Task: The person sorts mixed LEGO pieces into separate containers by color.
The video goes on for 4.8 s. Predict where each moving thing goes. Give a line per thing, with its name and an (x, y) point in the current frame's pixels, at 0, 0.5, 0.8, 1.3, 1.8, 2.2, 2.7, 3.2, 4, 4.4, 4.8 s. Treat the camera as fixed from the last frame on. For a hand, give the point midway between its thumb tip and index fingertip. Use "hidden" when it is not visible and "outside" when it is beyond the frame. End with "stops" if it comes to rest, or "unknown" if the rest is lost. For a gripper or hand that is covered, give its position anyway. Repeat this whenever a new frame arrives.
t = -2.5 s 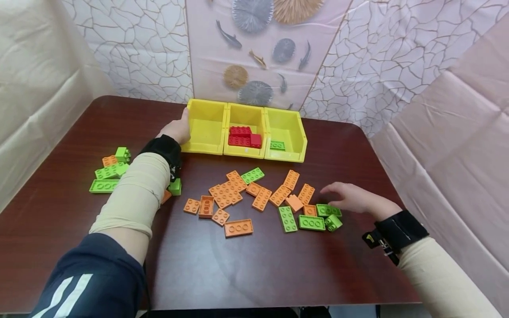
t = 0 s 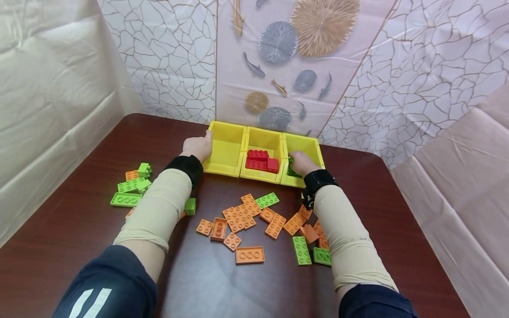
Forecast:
flat green LEGO plate: (324, 256) (324, 256) (324, 256) (324, 256) (324, 256) (324, 256) (325, 254) (322, 229) (294, 153) (289, 149) (288, 154)
right hand: (294, 159) (294, 158) (294, 159) (303, 169) (324, 202) (325, 240) (320, 254) (316, 230) (295, 156) (291, 151) (290, 152)

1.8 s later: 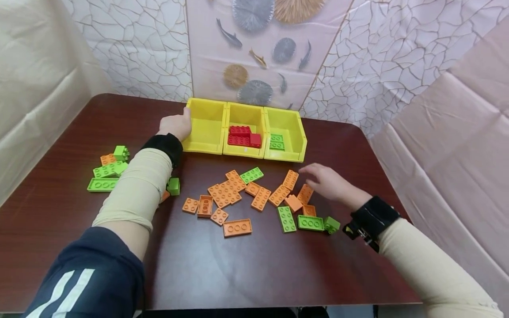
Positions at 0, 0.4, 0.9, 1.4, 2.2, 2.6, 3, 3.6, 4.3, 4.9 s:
flat green LEGO plate: (311, 223) (311, 223) (309, 224) (305, 200) (276, 129) (271, 125) (270, 131) stops
right hand: (307, 175) (308, 211) (305, 225) (300, 203) (277, 133) (273, 128) (272, 130) (275, 129) (284, 177) (283, 214)

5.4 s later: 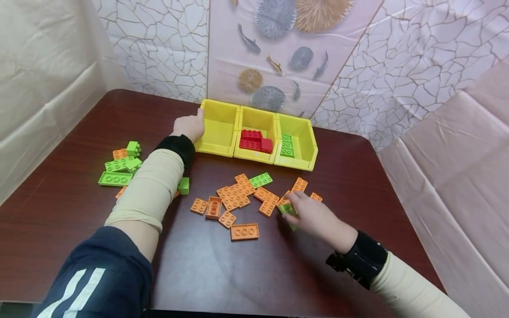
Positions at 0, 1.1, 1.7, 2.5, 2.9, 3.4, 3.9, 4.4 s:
flat green LEGO plate: (289, 215) (296, 150) (296, 150) (297, 153) (297, 153) (297, 153) (297, 153) hidden
flat green LEGO plate: (261, 180) (261, 180) (261, 180) (261, 180) (257, 182) (279, 167) (302, 137) (296, 145)
right hand: (289, 207) (302, 147) (304, 155) (267, 179) (258, 185) (276, 167) (305, 132) (302, 136)

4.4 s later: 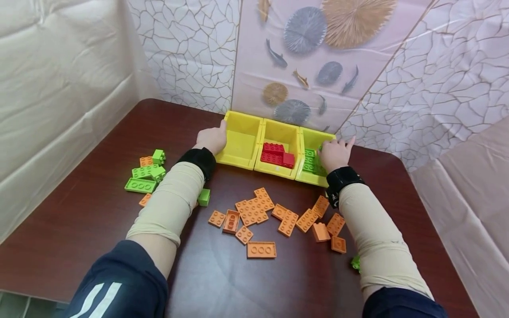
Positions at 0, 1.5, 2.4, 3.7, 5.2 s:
small green LEGO brick: (356, 263) (356, 263) (358, 209) hidden (323, 169)
left hand: (229, 130) (228, 127) (229, 126) (228, 128) (189, 174)
right hand: (326, 150) (357, 229) (357, 206) unknown

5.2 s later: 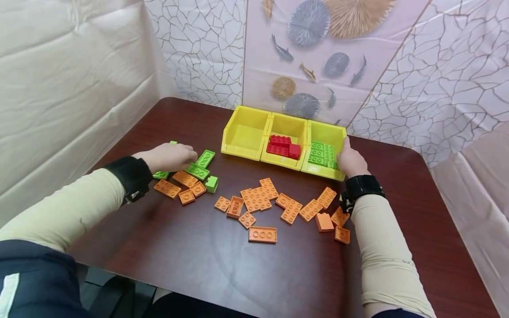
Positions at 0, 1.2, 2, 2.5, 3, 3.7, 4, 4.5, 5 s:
flat green LEGO plate: (197, 171) (204, 168) (323, 164) (330, 161) (328, 161) (319, 161) stops
left hand: (200, 165) (210, 171) (323, 166) (331, 160) (328, 161) (320, 159) (293, 155) (222, 154) (216, 160)

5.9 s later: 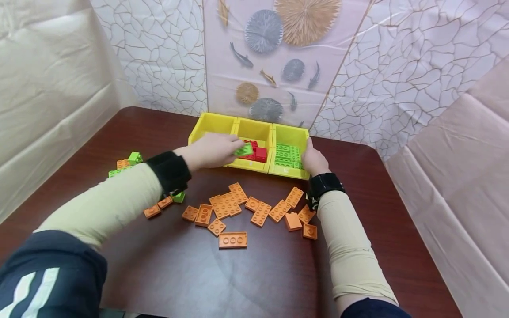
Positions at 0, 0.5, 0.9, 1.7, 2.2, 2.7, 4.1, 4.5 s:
flat green LEGO plate: (243, 150) (292, 146) (292, 153) (289, 152) (285, 151) stops
flat green LEGO plate: (117, 172) (117, 172) (117, 172) (117, 172) (117, 172) (117, 172) (121, 169) (132, 155)
left hand: (244, 152) (294, 147) (294, 153) (291, 156) (288, 153) (241, 144) (130, 168) (140, 159)

